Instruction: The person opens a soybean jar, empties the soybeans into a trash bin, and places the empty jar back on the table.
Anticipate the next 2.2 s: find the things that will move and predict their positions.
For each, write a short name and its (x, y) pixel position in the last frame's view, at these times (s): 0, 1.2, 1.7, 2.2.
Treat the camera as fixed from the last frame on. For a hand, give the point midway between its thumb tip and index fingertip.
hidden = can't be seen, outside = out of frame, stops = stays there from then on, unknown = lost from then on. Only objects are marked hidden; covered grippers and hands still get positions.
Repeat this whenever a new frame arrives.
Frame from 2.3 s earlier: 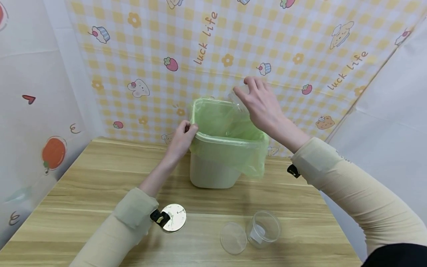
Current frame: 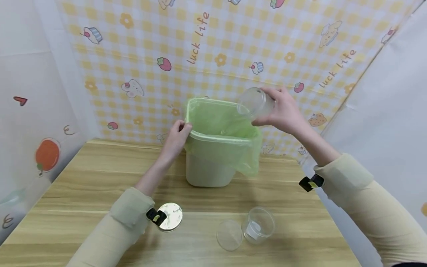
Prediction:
clear plastic jar: (256, 103) (239, 157) (218, 188) (207, 209)
right hand: (253, 105) (235, 160) (216, 190) (205, 211)

